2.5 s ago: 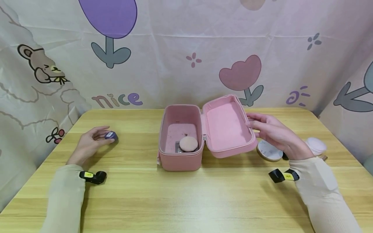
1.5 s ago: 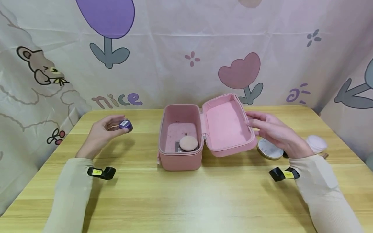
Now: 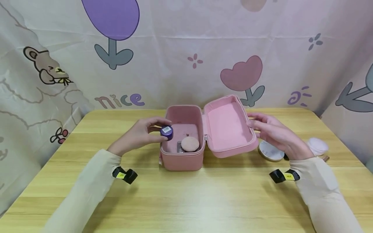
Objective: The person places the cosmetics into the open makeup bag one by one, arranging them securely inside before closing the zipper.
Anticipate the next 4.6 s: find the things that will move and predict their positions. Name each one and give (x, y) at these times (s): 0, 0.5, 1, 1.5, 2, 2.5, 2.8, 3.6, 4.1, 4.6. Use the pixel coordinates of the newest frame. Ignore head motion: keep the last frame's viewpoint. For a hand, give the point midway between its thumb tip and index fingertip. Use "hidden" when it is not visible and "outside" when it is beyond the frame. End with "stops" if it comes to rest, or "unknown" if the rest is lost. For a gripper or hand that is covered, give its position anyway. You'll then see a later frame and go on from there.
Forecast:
small purple jar: (167, 132) (174, 133) (184, 129) (190, 134) (191, 135) (192, 151) stops
left hand: (165, 132) (172, 133) (183, 131) (189, 134) (191, 136) (191, 129) (187, 129) (158, 122) stops

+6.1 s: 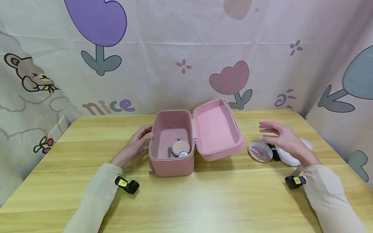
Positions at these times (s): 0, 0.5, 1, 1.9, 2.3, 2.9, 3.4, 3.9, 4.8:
round silver mirrored compact: (261, 152) (261, 152) (260, 151) (260, 144) (261, 139) (262, 136) (264, 135) (265, 138) (262, 135)
right hand: (257, 131) (255, 143) (254, 152) (257, 140) (257, 137) (257, 134) (259, 132) (260, 136) (260, 132)

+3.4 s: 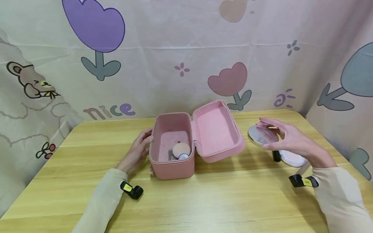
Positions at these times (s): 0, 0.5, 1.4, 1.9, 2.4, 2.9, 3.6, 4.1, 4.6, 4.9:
round silver mirrored compact: (263, 135) (264, 138) (261, 135) (258, 136) (257, 137) (254, 138) (246, 138) (237, 134) stops
right hand: (258, 132) (259, 137) (259, 133) (255, 133) (253, 135) (250, 136) (241, 135) (232, 133) (232, 134) (229, 135)

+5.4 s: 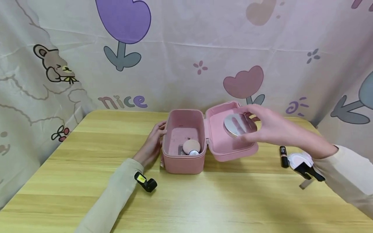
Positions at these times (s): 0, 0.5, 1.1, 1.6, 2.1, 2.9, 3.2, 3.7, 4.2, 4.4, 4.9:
round silver mirrored compact: (240, 126) (228, 113) (215, 97) (203, 90) (195, 98) (188, 116) (189, 119) (189, 120) (190, 135) stops
right hand: (235, 126) (223, 114) (212, 97) (200, 88) (190, 98) (181, 117) (182, 120) (182, 123) (184, 123) (184, 123) (185, 117)

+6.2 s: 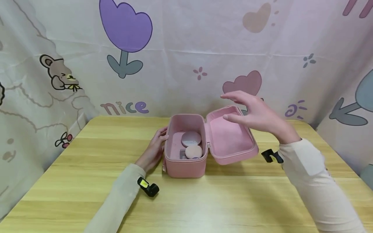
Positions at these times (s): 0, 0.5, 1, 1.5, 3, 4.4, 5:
clear compact with pale pink powder: (306, 164) (306, 164) (306, 164) (306, 164) (306, 164) (305, 154) (301, 149)
right hand: (221, 107) (235, 121) (258, 121) (299, 124) (301, 160) (295, 157) (293, 152)

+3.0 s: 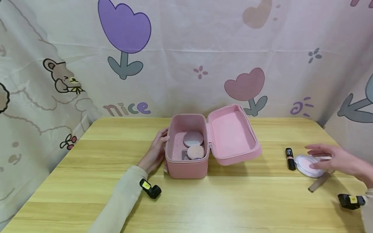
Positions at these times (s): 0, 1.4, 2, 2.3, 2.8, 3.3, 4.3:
clear compact with pale pink powder: (309, 166) (305, 157) (301, 152) (298, 148) (287, 143) (273, 145) (262, 145)
right hand: (307, 160) (300, 157) (298, 151) (296, 148) (290, 143) (283, 144) (273, 140)

